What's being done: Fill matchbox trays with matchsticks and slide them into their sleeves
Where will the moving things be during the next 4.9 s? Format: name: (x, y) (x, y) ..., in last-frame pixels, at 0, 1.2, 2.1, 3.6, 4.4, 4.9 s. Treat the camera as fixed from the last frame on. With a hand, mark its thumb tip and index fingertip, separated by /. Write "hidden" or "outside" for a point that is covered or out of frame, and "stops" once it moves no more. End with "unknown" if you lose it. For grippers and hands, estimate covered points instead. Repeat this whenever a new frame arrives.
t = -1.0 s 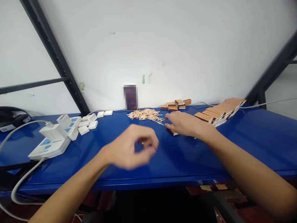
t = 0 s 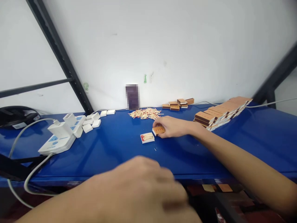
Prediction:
white matchbox tray filled with matches: (147, 138) (146, 137) (145, 131) hidden hidden hidden
orange matchbox sleeve: (159, 130) (158, 137) (156, 132) (192, 128) (193, 127) (193, 126)
left hand: outside/(173, 212) (146, 141)/(151, 134) (144, 136)/(148, 132) unknown
right hand: (161, 136)/(155, 130) (155, 143)/(154, 136) (152, 139)/(150, 132) (192, 129)/(195, 128) (186, 128)/(186, 127) (173, 105)/(171, 103)

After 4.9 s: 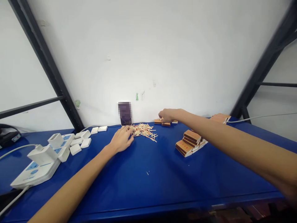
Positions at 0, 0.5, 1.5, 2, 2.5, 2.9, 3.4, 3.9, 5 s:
pile of loose matchsticks: (143, 131) (143, 131) (143, 131) (141, 132) (137, 137) (135, 140) (134, 141) stops
left hand: (133, 136)/(135, 134) (132, 139)/(134, 136) (136, 131)/(136, 127) (134, 137)/(135, 135) (129, 136)/(134, 135) (117, 141)/(122, 137) (121, 141)/(123, 142) (115, 136)/(117, 139) (127, 155)/(128, 137)
right hand: (165, 123)/(162, 121) (168, 125)/(162, 121) (146, 168)/(136, 157) (141, 146)/(138, 143) (140, 144)/(135, 144) (140, 145)/(135, 141) (123, 140)/(132, 140) (118, 146)/(127, 140) (140, 149)/(131, 142)

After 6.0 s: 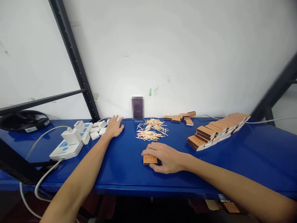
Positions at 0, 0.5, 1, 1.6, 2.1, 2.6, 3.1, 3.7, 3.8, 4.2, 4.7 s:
white matchbox tray: (118, 129) (129, 139) (144, 151) stops
left hand: (123, 125)/(122, 118) (128, 139)/(132, 139) (150, 148)/(154, 147) (141, 127)/(141, 129) (140, 139)/(142, 139) (142, 139)/(142, 140) (143, 132)/(142, 135) (142, 144)/(138, 144) (143, 143)/(137, 144) (144, 150)/(142, 148) (142, 139)/(140, 140)
right hand: (151, 165)/(142, 156) (160, 137)/(158, 137) (158, 141)/(157, 142) (157, 138)/(155, 138) (149, 139)/(148, 137) (148, 136)/(148, 137) (151, 138)/(151, 138) (148, 140)/(148, 142) (148, 139)/(148, 142) (150, 139)/(149, 142) (147, 141)/(149, 143)

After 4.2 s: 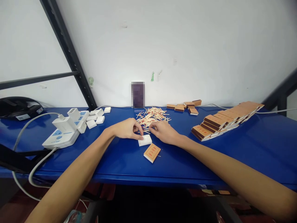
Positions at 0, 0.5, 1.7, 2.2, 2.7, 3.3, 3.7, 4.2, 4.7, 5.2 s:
left hand: (144, 141)/(141, 138) (142, 129)/(140, 130) (142, 131)/(142, 134) (141, 132)/(144, 134) (140, 135)/(144, 135) (140, 127)/(142, 127) (145, 129)/(144, 128) (143, 130)/(145, 130) (147, 129)/(143, 130) (144, 130)/(143, 130)
right hand: (150, 129)/(149, 132) (147, 131)/(149, 133) (149, 133)/(150, 134) (148, 138)/(147, 140) (154, 127)/(150, 128) (152, 127)/(148, 127) (151, 127)/(149, 128) (151, 127)/(149, 128) (150, 127)/(149, 129) (156, 129)/(154, 127)

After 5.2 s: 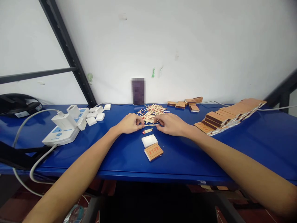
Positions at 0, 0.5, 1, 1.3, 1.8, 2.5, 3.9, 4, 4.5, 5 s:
white matchbox tray: (149, 141) (149, 141) (149, 141) (149, 141) (149, 141) (149, 141) (149, 135) (149, 135) (149, 134) (147, 134)
left hand: (144, 126)/(143, 127) (146, 129)/(145, 131) (151, 134)/(148, 132) (149, 134)/(148, 133) (148, 132)/(145, 130) (144, 131)/(142, 130) (148, 134)/(148, 136) (149, 135)/(150, 135) (145, 128)/(151, 129) (141, 131)/(142, 131)
right hand: (157, 125)/(155, 124) (153, 124)/(157, 127) (153, 126)/(147, 127) (149, 126)/(148, 127) (148, 132)/(151, 131) (150, 131)/(150, 130) (152, 135)/(155, 140) (151, 135)/(153, 139) (154, 134)/(153, 136) (150, 134)/(150, 135)

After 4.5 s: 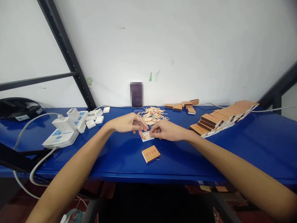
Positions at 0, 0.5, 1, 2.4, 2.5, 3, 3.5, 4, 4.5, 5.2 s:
small bunch of red-tipped matchsticks: hidden hidden hidden hidden hidden (141, 124) (142, 128) (143, 126) (141, 128) (145, 132)
left hand: (142, 130)/(148, 131) (139, 133)/(140, 134) (139, 133)/(139, 134) (141, 122)/(141, 123) (138, 122)/(140, 120) (136, 125)/(137, 125) (137, 129)/(138, 130) (138, 126)/(138, 127) (136, 130)/(137, 130) (138, 124)/(141, 124)
right hand: (151, 136)/(150, 139) (148, 136)/(148, 137) (145, 135)/(147, 137) (154, 126)/(151, 123) (153, 126)/(149, 123) (145, 125)/(144, 124) (147, 127)/(143, 126) (150, 128)/(145, 131) (148, 129)/(145, 133) (149, 127)/(147, 128)

